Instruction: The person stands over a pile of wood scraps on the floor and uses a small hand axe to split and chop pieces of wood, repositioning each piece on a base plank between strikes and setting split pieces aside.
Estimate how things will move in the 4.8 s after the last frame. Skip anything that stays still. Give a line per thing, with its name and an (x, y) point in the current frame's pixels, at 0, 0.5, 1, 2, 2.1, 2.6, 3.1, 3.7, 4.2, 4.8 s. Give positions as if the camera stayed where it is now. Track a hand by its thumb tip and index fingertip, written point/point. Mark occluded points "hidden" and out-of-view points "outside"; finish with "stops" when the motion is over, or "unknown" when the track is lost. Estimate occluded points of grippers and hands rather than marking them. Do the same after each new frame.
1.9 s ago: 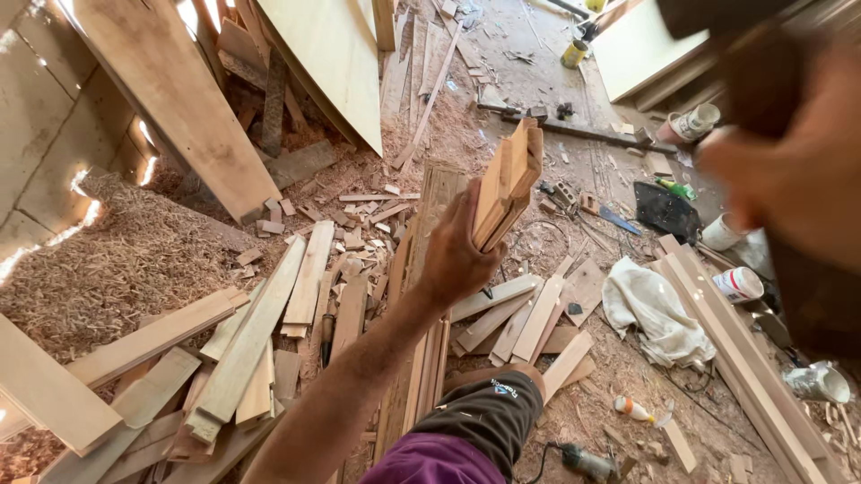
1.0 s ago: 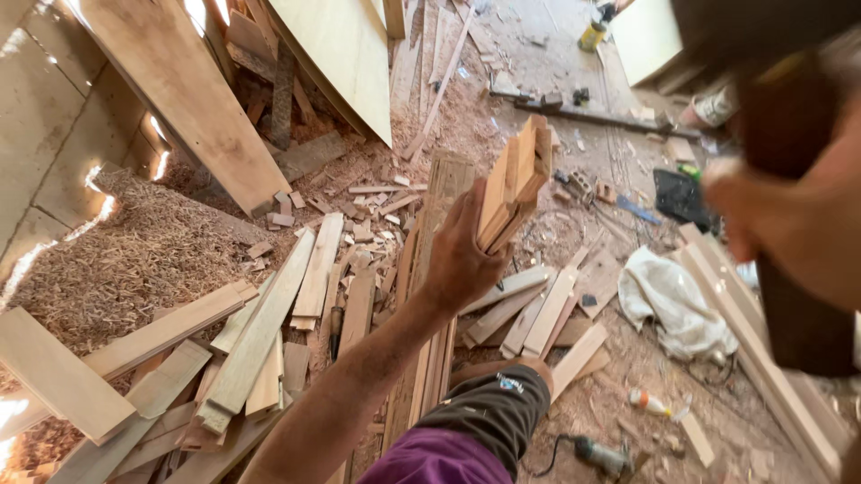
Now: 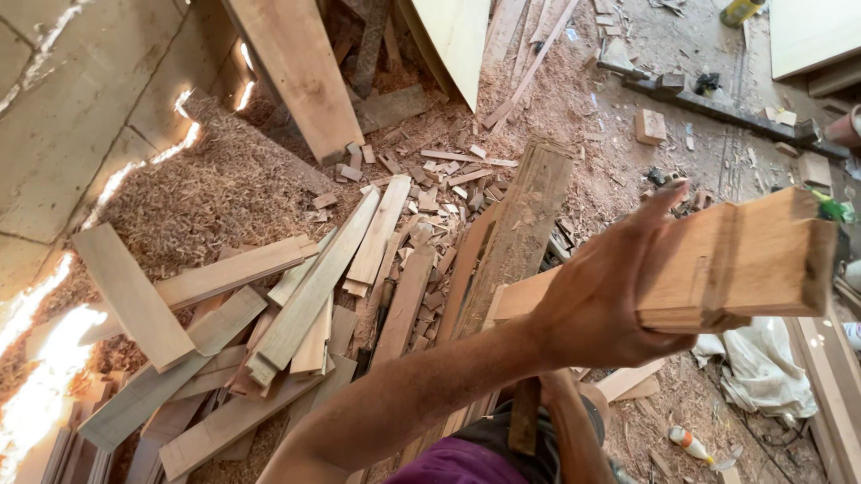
hand axe with wooden handle: (525, 414) (528, 371) (527, 378) (523, 367) (519, 364) (525, 367) (533, 367) (657, 386) outside outside
grooved wooden plank with tenon ends: (639, 280) (611, 185) (649, 168) (536, 176) (537, 181) (567, 171) (529, 157) (370, 231) (521, 211) (606, 225)
left hand: (692, 346)/(663, 209) (675, 170)/(661, 80) (706, 118)/(695, 29) (565, 178)/(536, 136) (550, 200)/(524, 163) (551, 254)/(555, 207) (532, 171)/(581, 148) (389, 243)/(448, 247) (501, 245)/(525, 225) (550, 277)/(578, 264)
right hand: (523, 337)/(514, 336) (522, 347)/(521, 355) (537, 349)/(529, 353) (524, 344)/(519, 348) (522, 340)/(516, 344) (525, 346)/(523, 351) (540, 344)/(532, 346) (636, 378)/(645, 371) (825, 374)/outside outside

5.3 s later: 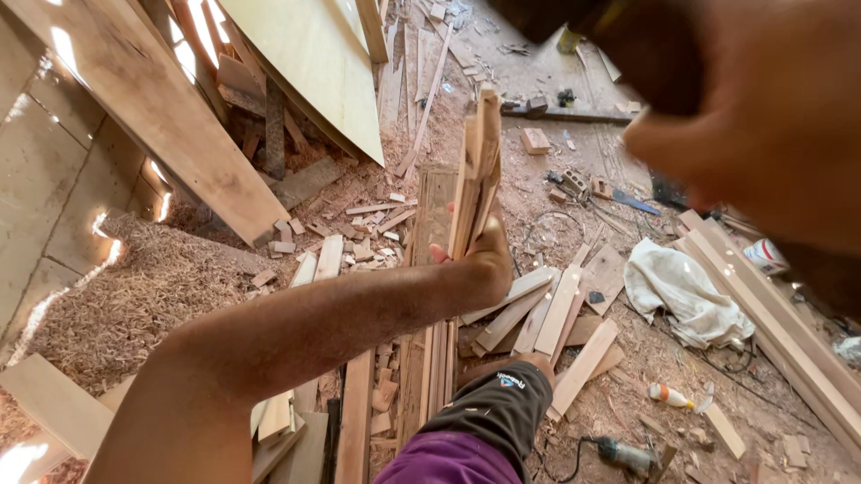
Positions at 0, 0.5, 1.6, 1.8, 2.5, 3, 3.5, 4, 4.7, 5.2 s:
hand axe with wooden handle: (659, 60) (566, 130) (625, 137) (619, 183) (506, 370) (492, 366) (498, 372) (497, 366) (492, 355) (521, 355)
grooved wooden plank with tenon ends: (471, 208) (477, 220) (477, 192) (483, 186) (386, 160) (349, 371) (355, 412) (363, 392) stops
chisel with wooden handle: (334, 410) (334, 410) (334, 410) (334, 410) (334, 410) hidden hidden hidden (420, 332) (414, 335)
left hand: (436, 262)/(454, 245) (503, 316)/(485, 325) (510, 213)/(470, 145) (516, 209)/(473, 146) (387, 163)/(354, 130) (368, 373)/(333, 357) (343, 370)/(337, 368) (354, 355)/(342, 360) (456, 333)/(423, 317) (439, 332)/(416, 321)
right hand: (621, 140)/(656, 88) (576, 192)/(594, 131) (593, 181)/(609, 153) (581, 214)/(604, 199) (489, 362)/(498, 362) (475, 365)/(483, 365) (484, 371)/(492, 370) (485, 369)/(488, 370) (481, 357)/(481, 354) (512, 349)/(511, 348)

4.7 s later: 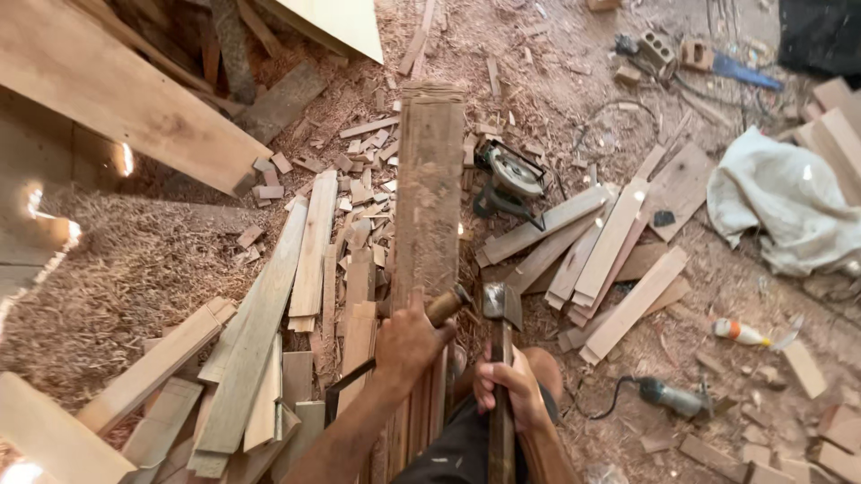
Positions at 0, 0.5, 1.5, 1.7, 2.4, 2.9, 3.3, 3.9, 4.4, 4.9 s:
hand axe with wooden handle: (502, 363) (542, 365) (577, 364) (591, 380) (566, 400) (577, 433) (578, 446) (480, 350) (550, 380) (483, 340)
chisel with wooden handle: (404, 339) (417, 335) (414, 336) (406, 341) (315, 340) (335, 362) (393, 342) (416, 356) (436, 369) (422, 374)
left hand: (458, 325)/(418, 299) (441, 314)/(412, 299) (449, 299)/(426, 288) (453, 299)/(429, 283) (433, 256)/(437, 238) (451, 262)/(442, 277) (485, 269)/(468, 285) (487, 285)/(488, 282) (496, 276)/(486, 281) (487, 296)/(487, 289)
right hand: (486, 369)/(489, 358) (528, 361)/(530, 351) (561, 352)/(566, 340) (566, 373)/(577, 354) (519, 409)/(537, 385) (527, 426)/(549, 406) (523, 435)/(545, 414) (474, 376)/(483, 329) (522, 402)/(541, 378) (467, 372)/(481, 352)

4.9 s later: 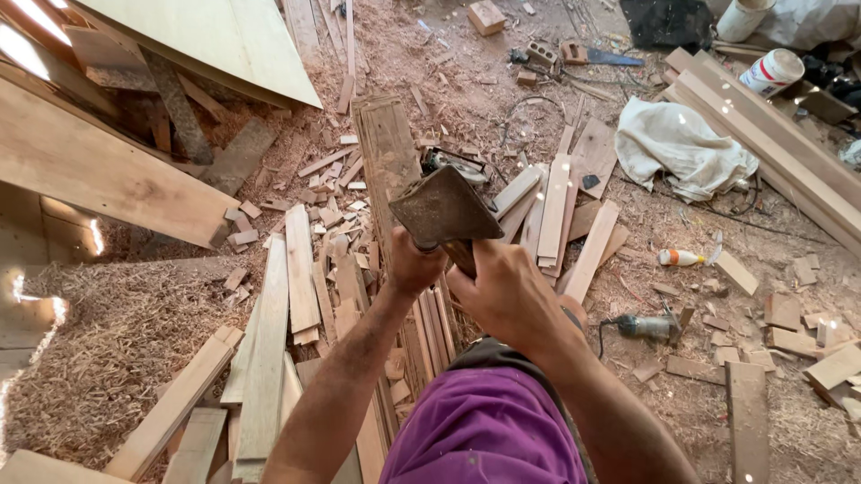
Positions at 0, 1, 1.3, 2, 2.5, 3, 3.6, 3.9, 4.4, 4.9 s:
hand axe with wooden handle: (460, 249) (448, 253) (441, 256) (518, 256) (455, 262) (455, 267) (519, 264) (527, 272) (463, 261) (453, 267)
chisel with wooden handle: (422, 251) hidden hidden (446, 241) hidden hidden (446, 224) (453, 234) hidden hidden
left hand: (457, 235)/(455, 229) (455, 243)/(452, 231) (442, 245)/(438, 237) (486, 228)/(481, 226) (458, 247)/(458, 238) (448, 254)/(448, 242) (478, 219)/(473, 226) (486, 226)/(485, 228) (476, 249)/(478, 241) (463, 264)/(464, 246)
right hand: (455, 274)/(462, 261) (454, 279)/(461, 249) (447, 272)/(456, 251) (507, 278)/(519, 256) (462, 288)/(467, 253) (457, 290)/(462, 270) (504, 288)/(514, 271) (510, 292)/(519, 282) (462, 281)/(469, 253) (452, 283)/(462, 257)

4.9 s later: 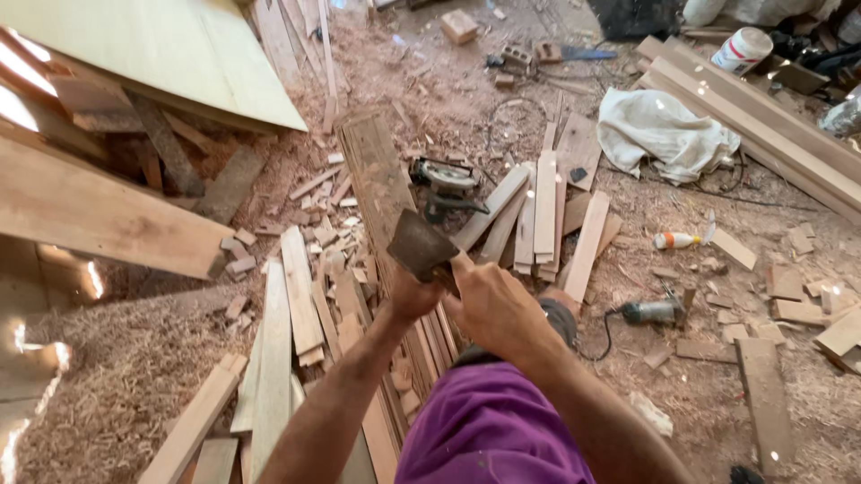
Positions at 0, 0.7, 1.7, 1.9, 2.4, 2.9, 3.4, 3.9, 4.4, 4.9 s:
hand axe with wooden handle: (441, 270) (503, 275) (518, 285) (513, 282) (410, 222) (495, 234) (448, 225) (443, 217) (446, 209) (441, 231)
chisel with wooden handle: hidden (404, 201) (404, 230) (400, 230) (399, 244) (398, 258) (404, 232) (422, 224) (426, 225) (430, 241)
left hand: (453, 267)/(452, 249) (426, 173)/(424, 184) (430, 204)/(424, 221) (425, 206)/(421, 220) (434, 212)/(434, 200) (419, 231)/(416, 245) (427, 218)/(430, 219) (447, 206)/(448, 202) (449, 210)/(451, 212) (458, 223)/(456, 224)
right hand: (441, 285)/(449, 260) (485, 296)/(505, 265) (501, 306)/(509, 301) (495, 304)/(505, 298) (424, 246)/(430, 213) (482, 264)/(498, 240) (446, 255)/(461, 238) (436, 246)/(449, 229) (434, 235)/(446, 214) (451, 258)/(460, 237)

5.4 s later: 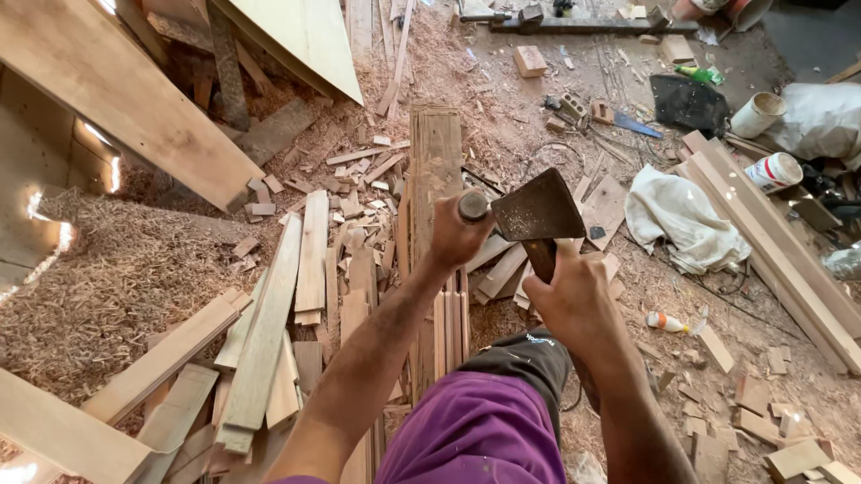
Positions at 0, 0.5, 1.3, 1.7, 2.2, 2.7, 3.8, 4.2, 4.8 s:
hand axe with wooden handle: (542, 253) (540, 243) (496, 240) (504, 254) (548, 285) (531, 257) (503, 294) (548, 315) (518, 258)
chisel with wooden handle: (468, 218) (460, 233) (471, 248) (477, 255) (460, 233) (468, 249) (476, 296) (458, 218) (470, 255)
left hand: (495, 208)/(488, 220) (489, 221)/(480, 235) (511, 235)/(507, 232) (514, 258)/(514, 252) (492, 222)/(478, 236) (499, 244)/(497, 246) (510, 290)/(509, 288) (485, 207)/(477, 220) (506, 244)/(507, 246)
right hand: (530, 277)/(556, 253) (530, 270)/(546, 260) (496, 258)/(516, 226) (509, 281)/(521, 265) (532, 303)/(548, 290) (519, 279)/(534, 267) (504, 322)/(515, 311) (534, 329)/(549, 315) (513, 283)/(515, 278)

